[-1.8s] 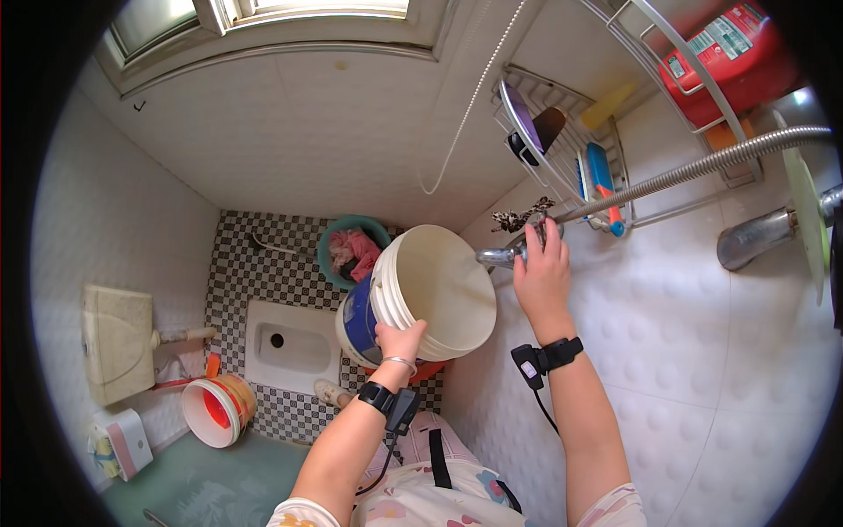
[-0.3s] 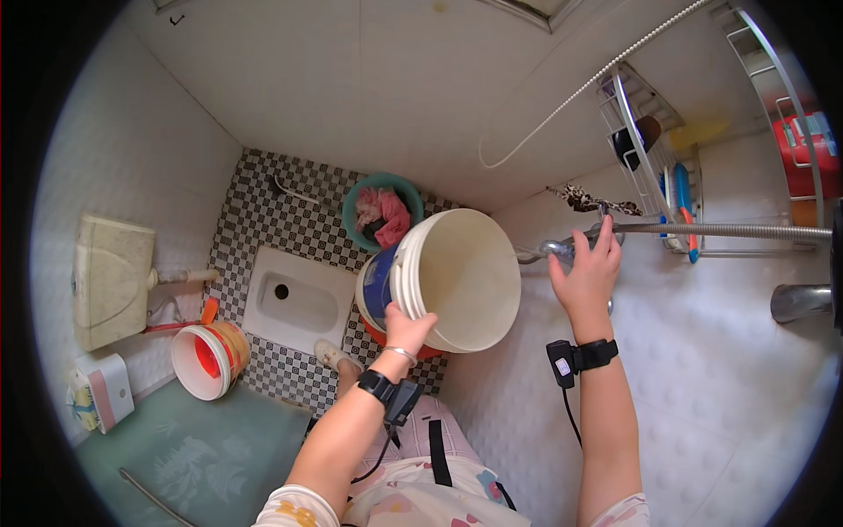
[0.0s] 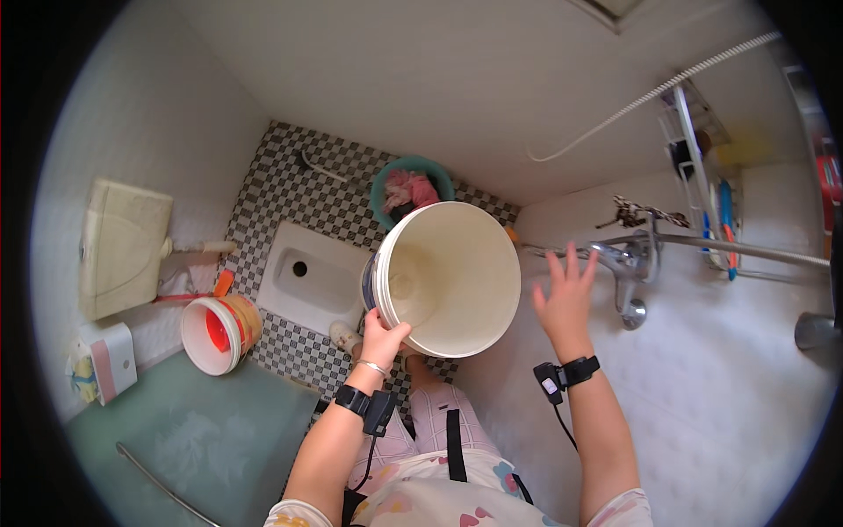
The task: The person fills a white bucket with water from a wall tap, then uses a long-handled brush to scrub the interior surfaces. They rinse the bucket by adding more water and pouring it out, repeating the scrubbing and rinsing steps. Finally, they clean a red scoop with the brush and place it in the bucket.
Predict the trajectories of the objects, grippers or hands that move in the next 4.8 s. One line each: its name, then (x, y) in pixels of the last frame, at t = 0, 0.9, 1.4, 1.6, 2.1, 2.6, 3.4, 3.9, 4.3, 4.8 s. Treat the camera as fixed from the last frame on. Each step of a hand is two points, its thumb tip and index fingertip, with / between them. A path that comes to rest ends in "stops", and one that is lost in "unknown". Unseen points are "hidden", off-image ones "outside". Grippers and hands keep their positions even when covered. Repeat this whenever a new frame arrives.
white bucket with blue label: (441, 279) (272, 244) (266, 210) (265, 206) (277, 201) (276, 247) (283, 339) stops
long-handled white scrub brush: (329, 174) (329, 174) (329, 174) (327, 176) (335, 158) (307, 205) (307, 276) stops
left hand: (407, 324)/(387, 308) (260, 284)/(255, 287) (240, 246)/(237, 245) (235, 233)/(231, 235) (250, 231)/(242, 232) (264, 273)/(258, 280) (274, 335)/(272, 356) (273, 338)/(279, 361) (274, 337)/(277, 365) (276, 338)/(273, 363)
right hand: (541, 284)/(553, 252) (354, 256)/(356, 239) (361, 210)/(364, 199) (362, 201)/(365, 192) (365, 203)/(370, 203) (378, 252)/(377, 260) (357, 285)/(366, 284) (352, 288)/(360, 286) (352, 285)/(360, 285) (352, 289)/(360, 294)

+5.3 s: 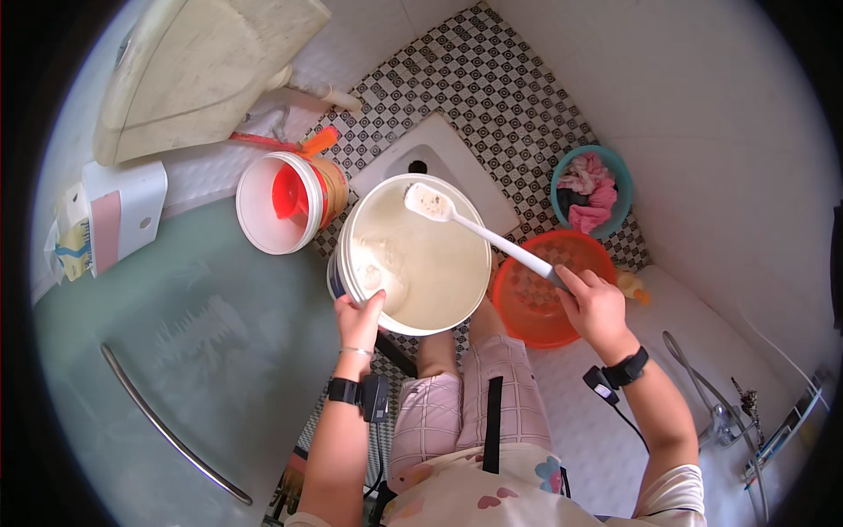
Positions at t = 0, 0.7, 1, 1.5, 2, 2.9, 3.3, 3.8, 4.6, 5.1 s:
white bucket with blue label: (411, 256) (453, 261) (459, 278) (430, 270) (409, 297) (419, 293) (424, 291) (431, 297) stops
long-handled white scrub brush: (493, 237) (464, 271) (448, 310) (439, 266) (422, 275) (422, 298) (440, 290) (437, 325) (454, 274) (475, 307)
left hand: (381, 293)/(358, 295) (412, 313)/(388, 294) (420, 320)/(397, 301) (401, 318)/(380, 298) (381, 324)/(364, 304) (394, 314)/(377, 292) (405, 313)/(386, 287) (414, 323)/(393, 297) (411, 315)/(391, 291) (419, 316)/(395, 287)
right hand: (565, 292)/(562, 270) (485, 301)/(484, 300) (482, 318)/(477, 316) (459, 292)/(458, 288) (436, 297)/(435, 295) (445, 307)/(444, 304) (460, 310)/(457, 300) (464, 346)/(460, 341) (465, 289)/(462, 279) (506, 343)/(499, 331)

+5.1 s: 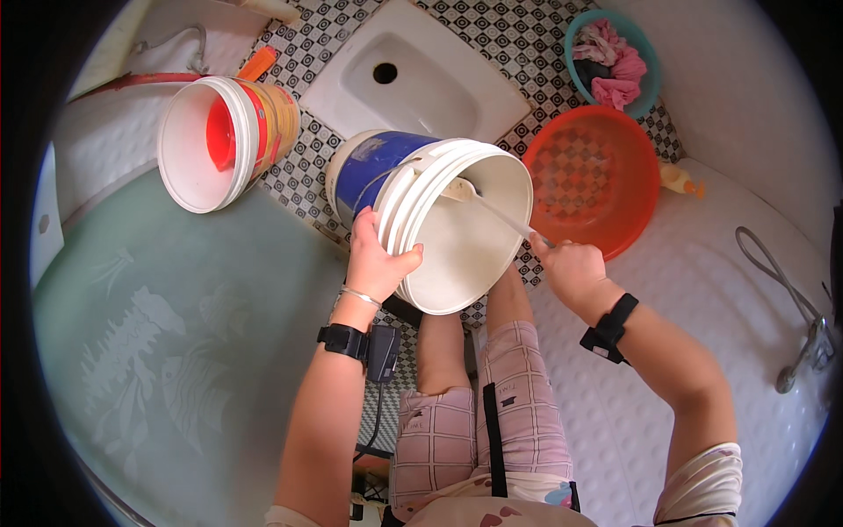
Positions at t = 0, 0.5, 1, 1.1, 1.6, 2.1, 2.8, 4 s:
white bucket with blue label: (432, 215) (436, 213) (432, 212) (432, 211) (439, 218) (449, 220) (441, 226) (450, 229)
long-handled white scrub brush: (502, 215) (469, 274) (460, 193) (455, 228) (464, 281) (469, 257) (476, 298) (519, 295)
left hand: (417, 246)/(373, 211) (423, 241)/(377, 206) (423, 245)/(385, 188) (424, 245)/(389, 184) (431, 247)/(398, 187) (430, 244)/(394, 184) (434, 265)/(409, 197) (441, 253)/(419, 192)
right hand: (554, 266)/(540, 250) (522, 305)/(510, 293) (486, 218)/(476, 206) (491, 249)/(481, 237) (517, 305)/(502, 290) (507, 291)/(500, 278) (529, 329)/(519, 312) (566, 345)/(560, 330)

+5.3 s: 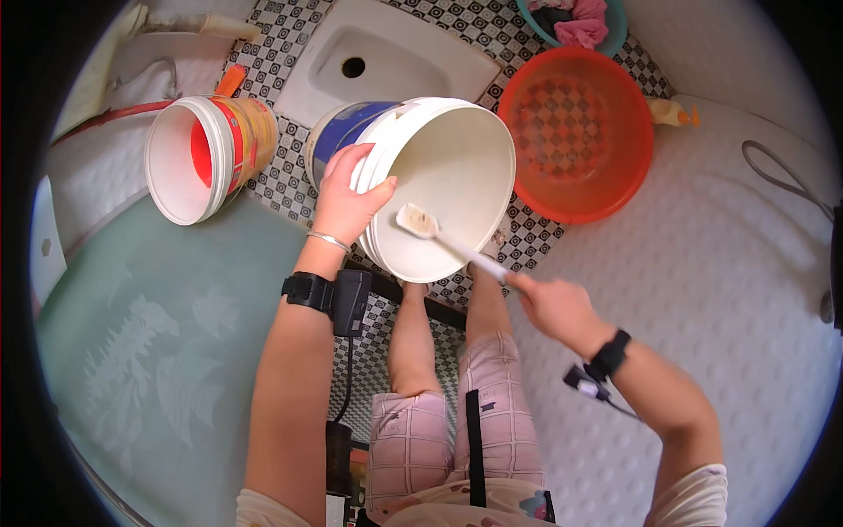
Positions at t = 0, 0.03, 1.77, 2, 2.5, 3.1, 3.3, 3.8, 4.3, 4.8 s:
long-handled white scrub brush: (465, 252) (464, 238) (498, 273) (460, 301) (503, 266) (452, 290) (491, 253) (457, 288) (526, 247) (495, 227)
left hand: (388, 179)/(367, 142) (386, 177)/(365, 142) (391, 254)/(369, 208) (391, 245)/(372, 198) (382, 237)/(361, 192) (383, 231)/(360, 184) (384, 229)/(360, 183) (380, 216)/(356, 168) (375, 206)/(351, 160) (379, 185)/(353, 142)
right hand: (530, 292)/(514, 275) (522, 278)/(507, 261) (551, 329)/(548, 307) (523, 346)/(515, 323) (538, 333)/(533, 311) (511, 334)/(501, 310) (527, 321)/(522, 300) (526, 335)/(519, 312) (568, 326)/(563, 303) (544, 286)/(534, 263)

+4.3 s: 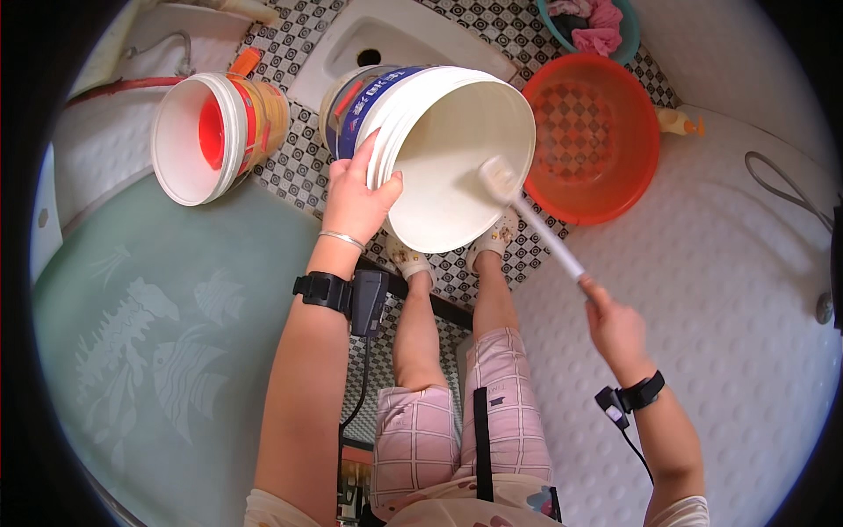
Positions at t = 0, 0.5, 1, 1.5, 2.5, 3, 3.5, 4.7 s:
white bucket with blue label: (429, 150) (433, 138) (430, 123) (429, 109) (416, 140) (387, 158) (385, 155) (408, 157)
long-handled white scrub brush: (543, 231) (511, 210) (429, 86) (450, 148) (428, 162) (388, 173) (364, 176) (372, 136)
left hand: (393, 177)/(372, 131) (399, 156)/(375, 113) (389, 132)/(363, 92) (397, 114)/(371, 78) (382, 128)/(364, 92) (312, 157)/(300, 134) (302, 163)/(297, 139) (324, 171)/(320, 143)
right hand: (585, 312)/(581, 288) (561, 271)/(551, 248) (469, 116)/(453, 102) (495, 176)/(479, 160) (471, 176)/(455, 171) (414, 197)/(407, 193) (391, 195)/(385, 191) (372, 148)/(371, 158)

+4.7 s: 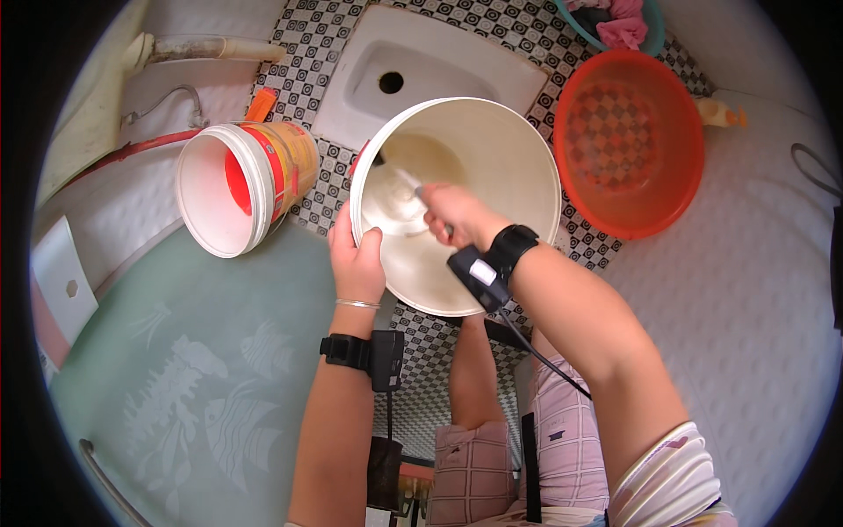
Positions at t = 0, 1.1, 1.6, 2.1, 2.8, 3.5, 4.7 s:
white bucket with blue label: (453, 206) (458, 196) (461, 194) (461, 196) (469, 199) (467, 194) (470, 207)
long-handled white scrub brush: (411, 183) (426, 194) (418, 233) (444, 195) (472, 196) (431, 227) (424, 226)
left hand: (366, 231)/(357, 199) (375, 223)/(365, 191) (377, 221)/(368, 191) (378, 222)/(366, 191) (406, 224)/(382, 183) (389, 221)/(371, 186) (395, 233)/(374, 194)
right hand: (414, 197)/(414, 207) (457, 232)/(447, 221) (456, 249)/(448, 244) (465, 233)/(459, 224) (500, 227)/(492, 218) (465, 248)/(458, 240) (452, 254)/(443, 245)

